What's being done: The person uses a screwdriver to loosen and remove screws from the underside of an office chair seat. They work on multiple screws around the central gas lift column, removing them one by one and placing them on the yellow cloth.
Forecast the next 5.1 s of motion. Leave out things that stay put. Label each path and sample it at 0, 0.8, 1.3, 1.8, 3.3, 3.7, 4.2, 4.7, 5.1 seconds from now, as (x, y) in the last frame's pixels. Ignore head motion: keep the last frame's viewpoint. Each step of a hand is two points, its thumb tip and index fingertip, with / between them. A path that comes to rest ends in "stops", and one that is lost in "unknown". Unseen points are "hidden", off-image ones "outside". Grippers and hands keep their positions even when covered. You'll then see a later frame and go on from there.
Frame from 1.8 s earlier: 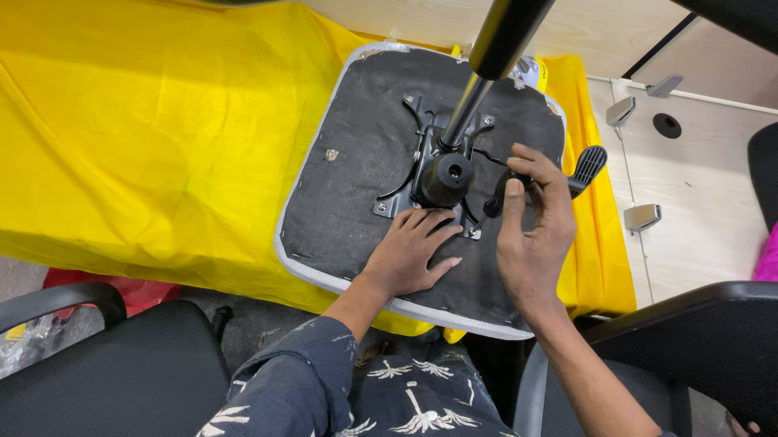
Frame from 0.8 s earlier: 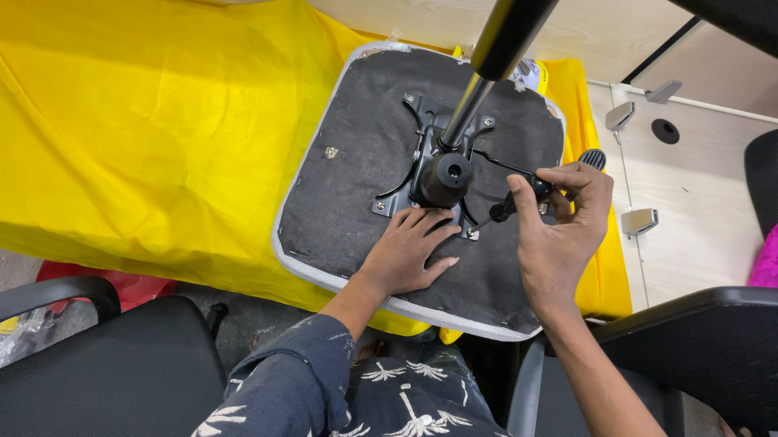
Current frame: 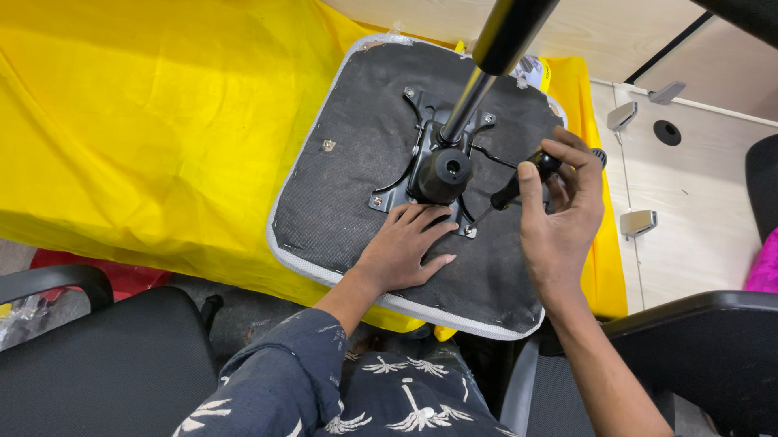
right hand: (525, 168)/(546, 149) (539, 170)/(539, 148) (537, 174)/(549, 163) (530, 172)/(553, 173) (513, 173)/(518, 151) (494, 174)/(515, 163) (517, 176)/(528, 166) (492, 188)/(517, 170) (505, 188)/(532, 181)

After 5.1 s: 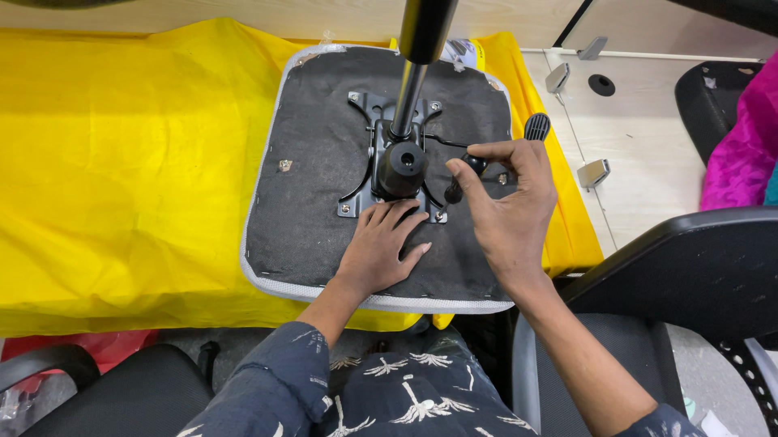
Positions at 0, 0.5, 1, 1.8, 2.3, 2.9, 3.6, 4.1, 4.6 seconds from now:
black-handled screwdriver: (458, 186) (461, 173) (471, 177) (469, 175) (464, 173) (453, 164) (460, 165) (459, 175) (446, 175)
right hand: (455, 168)/(478, 156) (467, 148)/(482, 129) (486, 153)/(499, 143) (486, 141)/(503, 140) (472, 136)/(490, 135) (465, 134)/(463, 120) (471, 149)/(475, 118) (460, 149)/(479, 138) (458, 158)/(459, 136)

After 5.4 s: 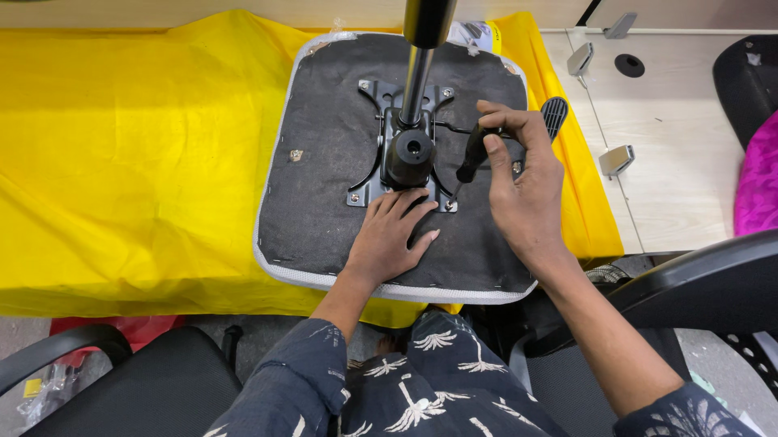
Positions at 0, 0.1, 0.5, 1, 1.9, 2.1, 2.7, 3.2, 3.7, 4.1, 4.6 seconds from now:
black-handled screwdriver: (470, 161) (470, 163) (476, 175) (483, 166) (478, 159) (478, 159) (480, 153) (474, 161) (476, 157) (478, 147) (480, 162)
right hand: (485, 137)/(489, 123) (487, 138)/(488, 120) (475, 149)/(500, 137) (502, 151)/(507, 128) (497, 142)/(503, 115) (492, 137)/(493, 113) (498, 124)/(500, 104) (477, 132)/(489, 116) (476, 134)/(496, 110) (490, 121)/(500, 93) (476, 132)/(511, 119)

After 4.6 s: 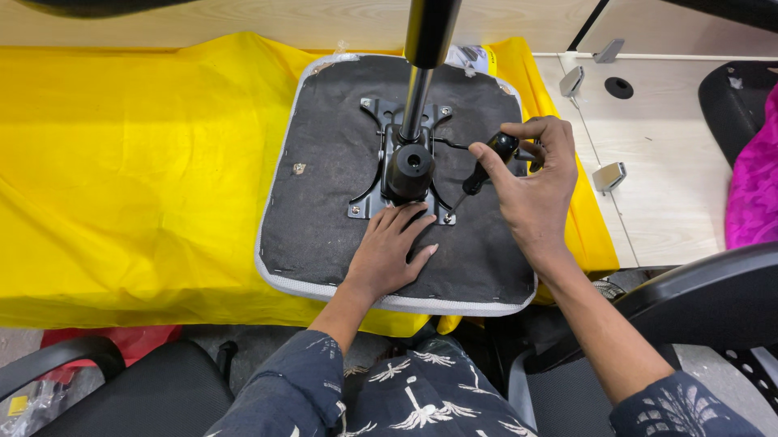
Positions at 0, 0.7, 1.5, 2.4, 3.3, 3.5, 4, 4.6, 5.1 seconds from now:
black-handled screwdriver: (479, 176) (464, 176) (476, 178) (465, 177) (469, 160) (465, 167) (450, 153) (467, 163) (464, 160)
right hand: (474, 147)/(508, 136) (458, 166)/(476, 139) (485, 151)/(499, 137) (476, 151)/(491, 145) (489, 137)/(486, 116) (466, 139)/(479, 122) (458, 129)/(455, 106) (467, 146)/(485, 131) (472, 159)/(483, 138)

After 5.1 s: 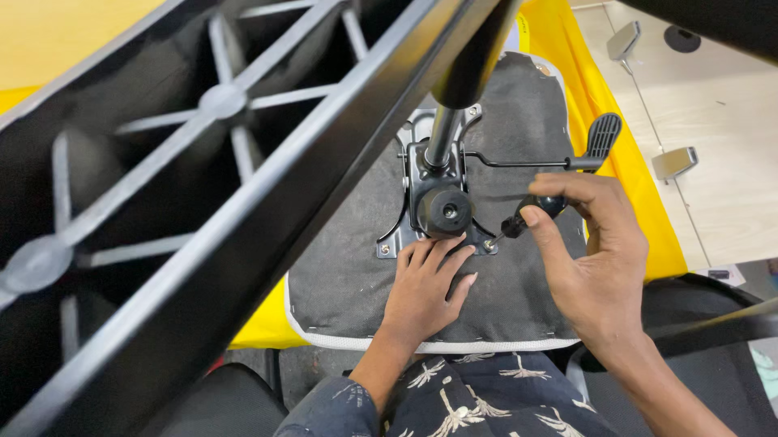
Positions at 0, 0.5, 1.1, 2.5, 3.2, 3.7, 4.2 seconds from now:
black-handled screwdriver: (519, 221) (525, 231) (529, 232) (521, 221) (545, 225) (530, 222) (538, 225)
right hand: (529, 218)/(544, 194) (525, 229)/(563, 205) (543, 219)/(568, 204) (529, 204)/(539, 179) (543, 216)/(569, 190) (531, 220)/(544, 186) (530, 225)/(555, 188)

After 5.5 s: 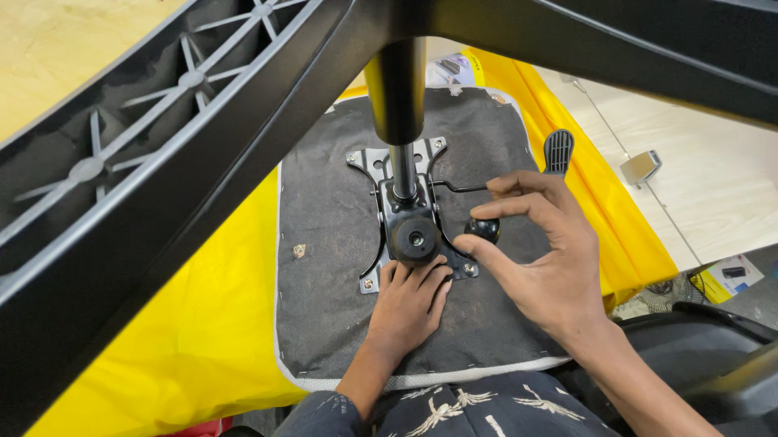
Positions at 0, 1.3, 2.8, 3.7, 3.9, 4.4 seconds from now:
black-handled screwdriver: (480, 235) (483, 238) (456, 250) (491, 247) (490, 252) (491, 263)
right hand: (466, 245)/(483, 217) (482, 216)/(502, 198) (438, 247)/(456, 226) (488, 233)/(502, 207) (495, 240)/(491, 214) (485, 251)/(495, 228)

